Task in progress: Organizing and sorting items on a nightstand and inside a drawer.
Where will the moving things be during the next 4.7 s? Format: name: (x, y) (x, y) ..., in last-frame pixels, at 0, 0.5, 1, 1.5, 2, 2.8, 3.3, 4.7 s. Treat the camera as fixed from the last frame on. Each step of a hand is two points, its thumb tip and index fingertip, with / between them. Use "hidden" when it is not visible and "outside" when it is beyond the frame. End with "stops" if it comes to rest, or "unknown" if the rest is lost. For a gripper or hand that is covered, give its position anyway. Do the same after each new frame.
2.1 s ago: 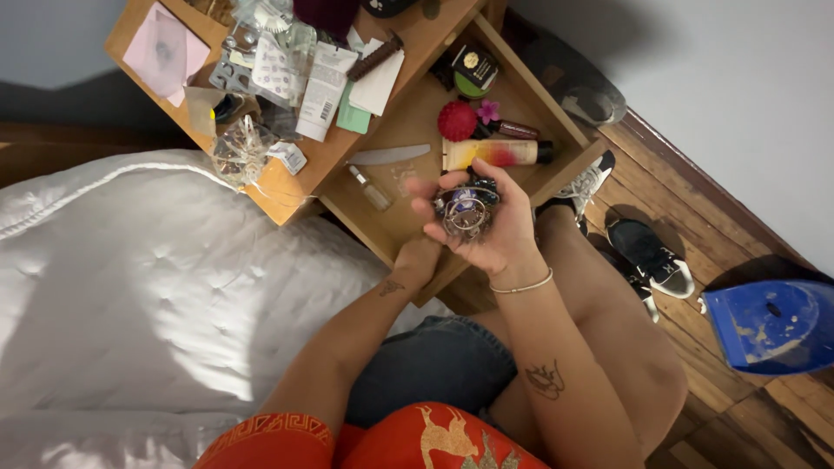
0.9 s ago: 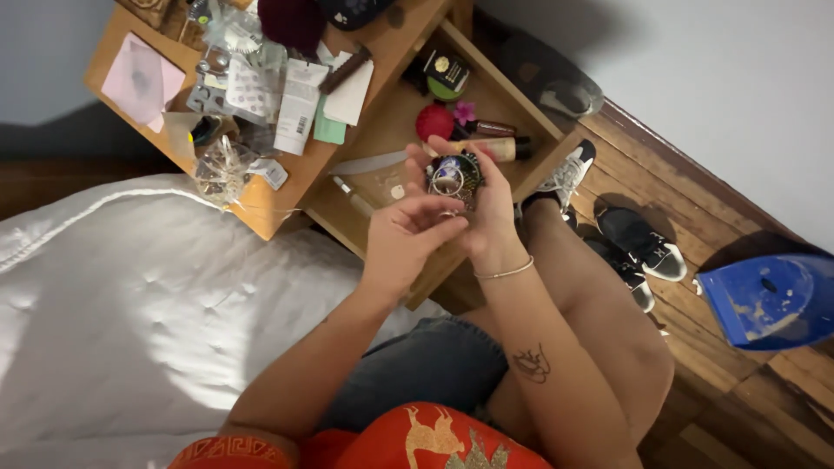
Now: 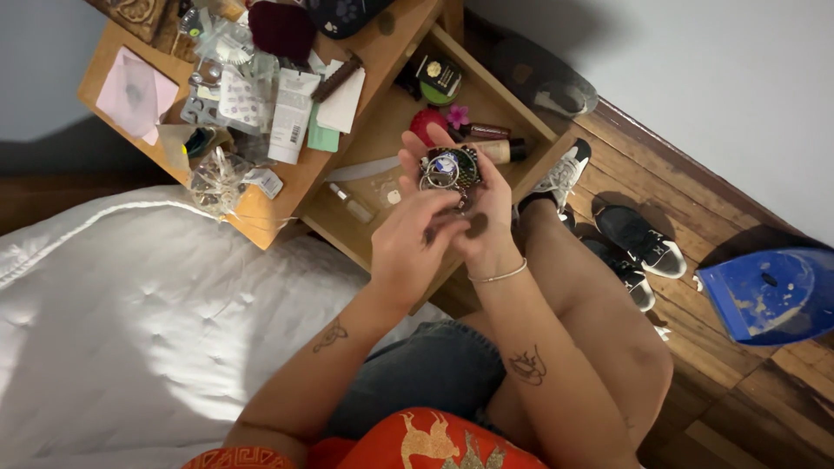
bunch of jewelry: (448, 173) (453, 172) (454, 171) (465, 174) (471, 184) (468, 194) (453, 208) (485, 190)
coin: (477, 225) (443, 208) (406, 189) (367, 169) (345, 169) (341, 174) hidden (167, 105)
left hand: (463, 221)/(453, 198) (471, 252)/(469, 201) (470, 223)/(471, 206) (356, 175)/(359, 165) (331, 174)/(340, 168) (329, 180)/(333, 168) (168, 124)/(159, 121) (424, 229)/(424, 214)
right hand: (476, 147)/(433, 127) (485, 144)/(439, 119) (483, 143)/(437, 118) (501, 139)/(460, 114) (509, 147)/(477, 126) (503, 149)/(466, 140) (466, 166)/(449, 196) (498, 156)/(475, 166)

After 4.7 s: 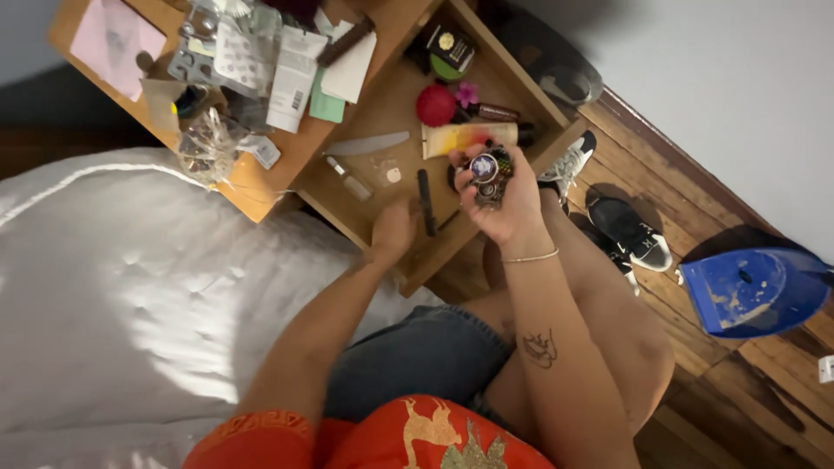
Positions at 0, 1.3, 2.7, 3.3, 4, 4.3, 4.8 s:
bunch of jewelry: (489, 176) (501, 165) (496, 172) (467, 176) (487, 169) (485, 171) (476, 178)
dark nail file: (426, 202) (385, 205) (225, 19) stops
left hand: (417, 211)/(417, 196) (385, 209)/(384, 205) (395, 194)/(393, 184) (466, 219)/(463, 212) (410, 221)/(412, 207) (414, 231)/(418, 228) (423, 205)/(422, 204)
right hand: (505, 141)/(481, 150) (512, 133)/(494, 142) (510, 145)/(493, 149) (484, 150)/(458, 156) (507, 138)/(478, 139) (500, 138)/(477, 143) (491, 148)/(468, 150)

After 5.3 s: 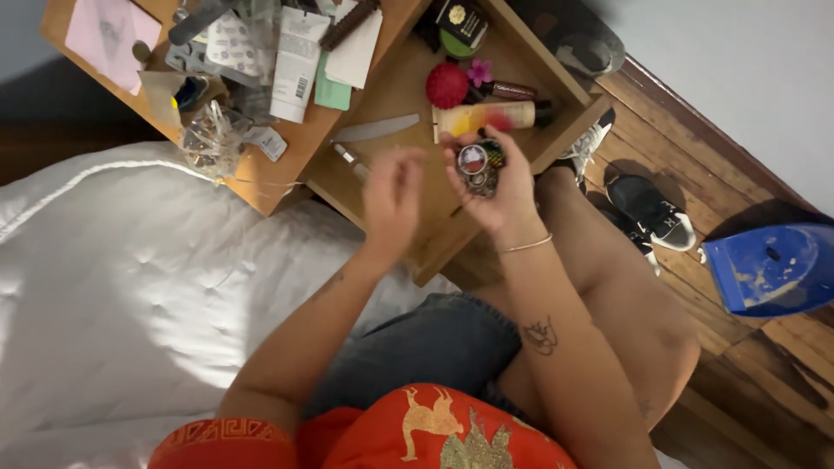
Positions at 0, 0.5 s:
left hand: (434, 181)/(436, 169) (429, 233)/(430, 233)

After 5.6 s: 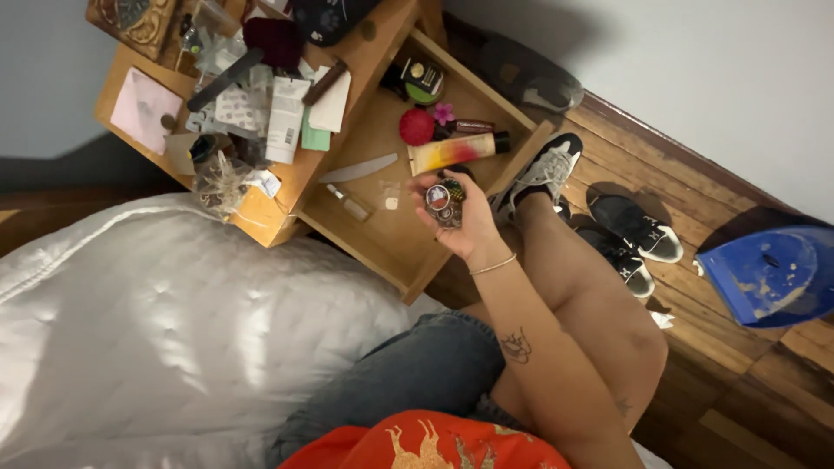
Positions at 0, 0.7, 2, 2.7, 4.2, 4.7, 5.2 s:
bunch of jewelry: (444, 202) (452, 205) (453, 202) (449, 195) (479, 178) stops
light gray nail file: (358, 169) (358, 169) (358, 169) (358, 169) (397, 175) (381, 173) (358, 157)
small clear vial: (348, 202) (348, 202) (348, 202) (348, 202) (387, 201) (388, 204) (363, 200)
right hand: (451, 172)/(429, 181) (459, 172)/(434, 177) (464, 171)/(434, 170) (477, 163)/(440, 145) (496, 155)/(466, 133) (494, 157)/(466, 137) (490, 151)/(462, 134)

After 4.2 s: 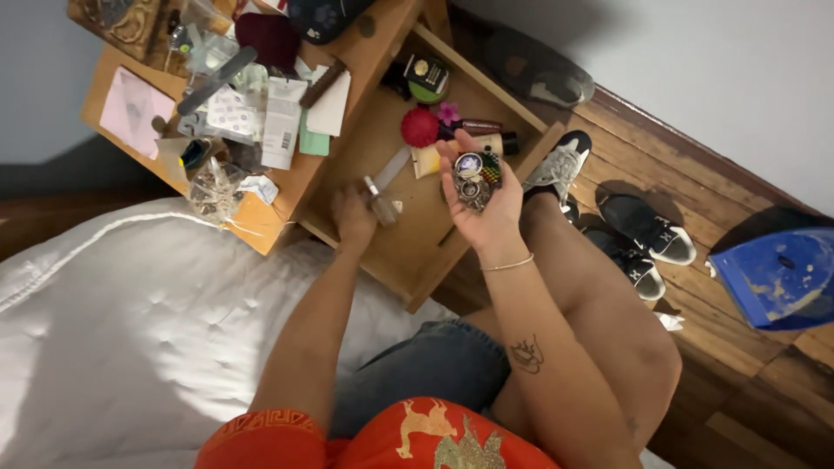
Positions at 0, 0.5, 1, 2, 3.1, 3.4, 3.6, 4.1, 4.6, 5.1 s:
bunch of jewelry: (476, 179) (474, 179) (474, 174) (471, 180) (488, 170) (473, 181) (455, 181) (509, 170) (546, 155) (539, 155)
light gray nail file: (390, 172) (373, 171) (350, 157) (199, 27) (228, 38) stops
small clear vial: (379, 199) (380, 202) (355, 203) hidden hidden hidden hidden hidden hidden hidden
small clear bag with white tag: (396, 206) (396, 206) (396, 206) (396, 206) (400, 203) (402, 202) (449, 182) (510, 169) (549, 154) (543, 155)
yellow and red lotion tube: (453, 154) (453, 154) (453, 154) (453, 154) (453, 154) (453, 154) (453, 154) (453, 154) (468, 152) (442, 180)
red ball: (420, 126) (420, 126) (420, 126) (420, 126) (420, 126) (420, 126) (420, 126) (420, 126) (420, 126) (420, 149)
left hand: (376, 201)/(355, 188) (394, 207)/(362, 195) (381, 220)/(360, 188) (310, 55)/(230, 56) (402, 200)/(396, 201) (416, 199)/(409, 202) (469, 213)/(464, 202) (412, 186)/(410, 168) (464, 178)/(460, 142) (441, 206)/(425, 185)
right hand: (493, 155)/(461, 132) (491, 157)/(461, 136) (487, 150)/(457, 132) (486, 154)/(455, 138) (499, 140)/(474, 146) (492, 151)/(467, 154) (482, 155)/(448, 166) (536, 129)/(507, 142) (576, 117)/(550, 127) (567, 117)/(541, 130)

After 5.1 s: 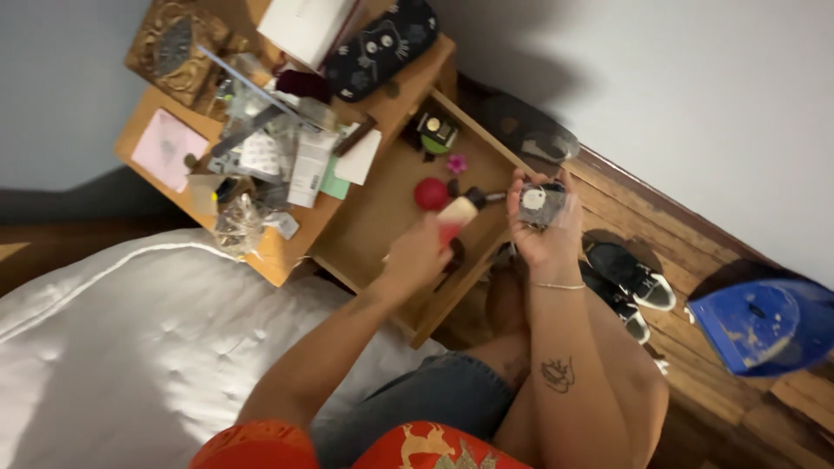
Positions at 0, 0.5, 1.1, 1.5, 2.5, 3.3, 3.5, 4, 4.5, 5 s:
bunch of jewelry: (541, 205) (530, 213) (520, 210) (511, 212) (531, 209) (543, 203) (527, 207) (429, 267) (462, 256) (462, 255)
small clear bag with white tag: (545, 205) (532, 213) (522, 209) (514, 212) (534, 210) (545, 203) (530, 208) (429, 267) (461, 256) (460, 255)
yellow and red lotion tube: (451, 224) (144, 153) (183, 155) stops
round black jar: (453, 255) (453, 255) (453, 255) (453, 255) (453, 255) (452, 238) (398, 200) (274, 139) (276, 149) (276, 149)
red ball: (431, 194) (486, 200) stops
left hand: (447, 248)/(432, 227) (178, 194)/(162, 182) (186, 163)/(161, 158) (424, 235)/(432, 222) (505, 248)/(507, 234) (449, 263)/(449, 227) (407, 228)/(385, 173) (297, 161)/(262, 119) (452, 212)/(470, 182) (446, 195)/(450, 178)
right hand: (566, 172)/(543, 183) (554, 179)/(529, 190) (543, 176)/(518, 187) (532, 176)/(510, 193) (556, 174)/(533, 189) (567, 167)/(544, 180) (546, 174)/(524, 187) (442, 229)/(424, 248) (471, 222)/(455, 241) (472, 219)/(456, 241)

